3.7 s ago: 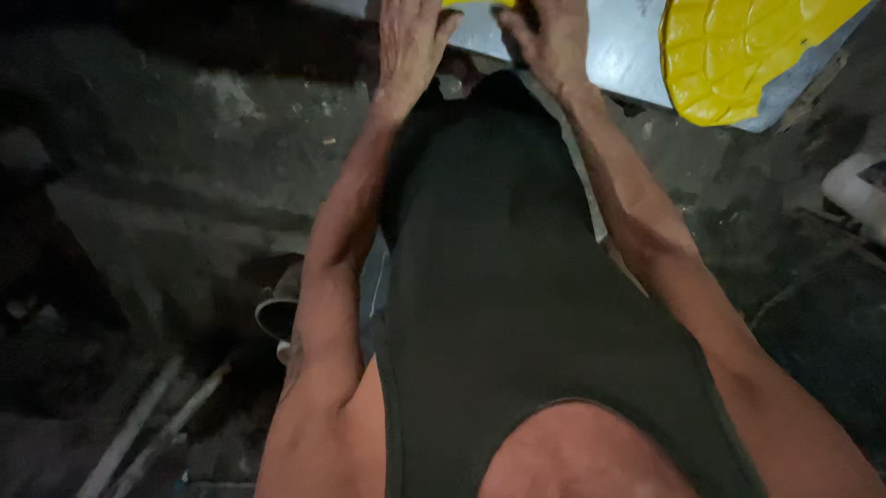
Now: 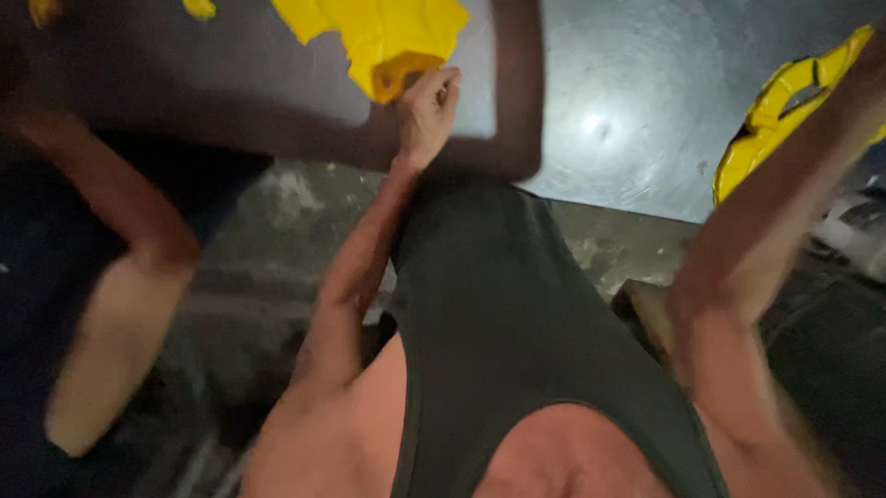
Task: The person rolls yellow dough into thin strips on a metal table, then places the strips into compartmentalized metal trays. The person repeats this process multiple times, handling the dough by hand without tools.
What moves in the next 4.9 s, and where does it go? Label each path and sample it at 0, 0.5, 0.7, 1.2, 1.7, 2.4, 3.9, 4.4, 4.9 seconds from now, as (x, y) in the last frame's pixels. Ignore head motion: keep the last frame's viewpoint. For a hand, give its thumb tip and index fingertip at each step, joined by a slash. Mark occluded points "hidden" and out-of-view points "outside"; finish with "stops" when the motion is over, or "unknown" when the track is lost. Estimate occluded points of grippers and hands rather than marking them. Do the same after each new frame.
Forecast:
yellow dough piece, thin strip: hidden hidden hidden (276, 102) (450, 132) (593, 136) hidden hidden hidden

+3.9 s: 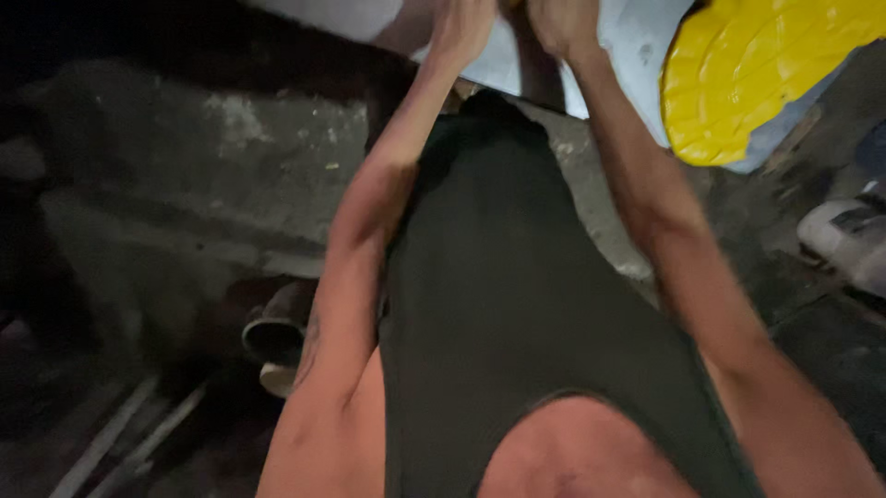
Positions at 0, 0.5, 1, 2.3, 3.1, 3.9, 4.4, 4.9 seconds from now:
small yellow dough piece: hidden hidden hidden outside outside outside (457, 15) (477, 3)

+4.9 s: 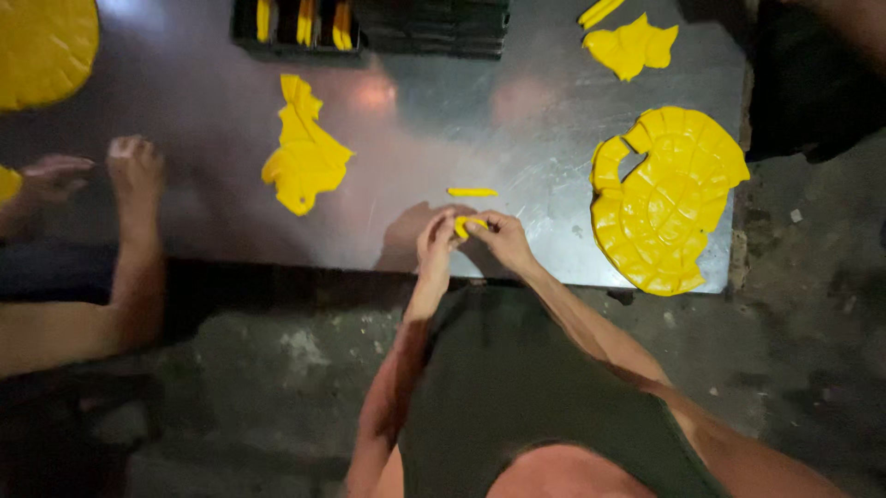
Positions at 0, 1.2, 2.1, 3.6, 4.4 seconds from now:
small yellow dough piece: (468, 225) (551, 193) (599, 186) hidden hidden
left hand: (449, 219)/(457, 216) (477, 207)/(488, 212) (455, 216)/(461, 215) (601, 156)/(604, 121) (574, 209)/(581, 166)
right hand: (467, 224)/(464, 222) (522, 240)/(548, 199) unknown

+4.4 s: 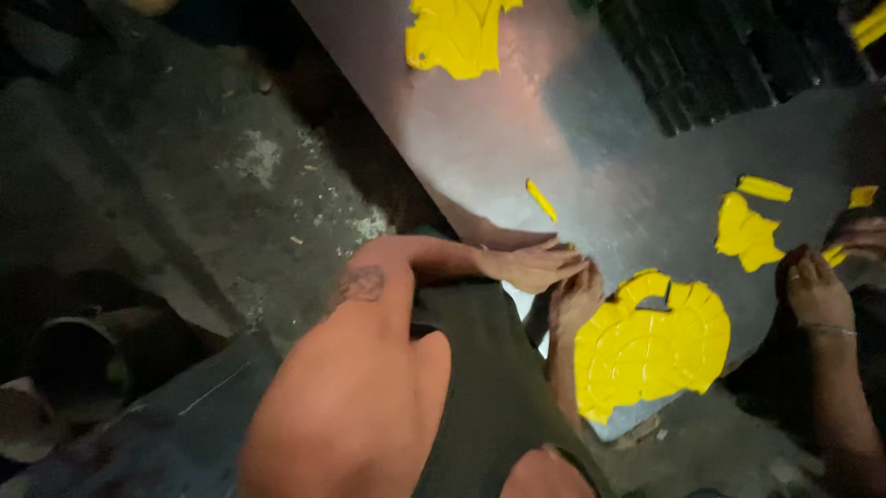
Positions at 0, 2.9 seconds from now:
left hand: (553, 283)/(590, 263) (462, 247)/(467, 235)
right hand: (797, 272)/(799, 260) (484, 271)/(491, 272)

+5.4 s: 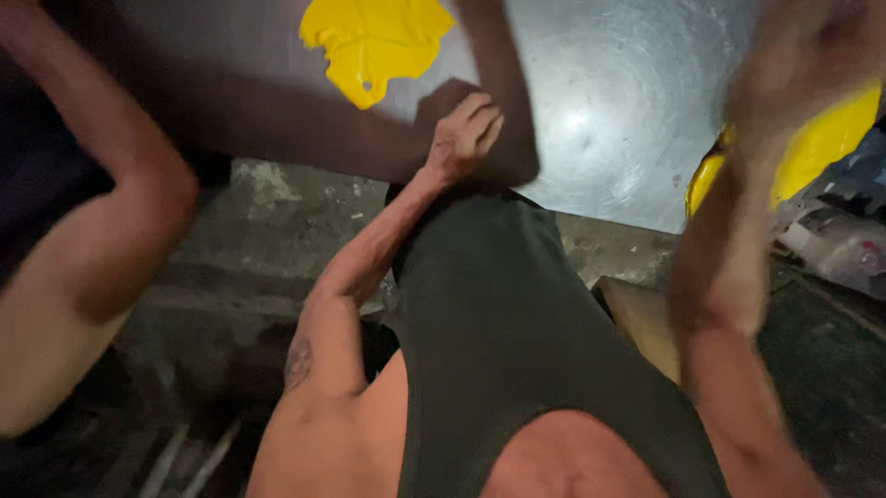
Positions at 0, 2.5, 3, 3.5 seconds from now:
yellow dough lump: hidden (576, 80) (513, 101) (545, 104)

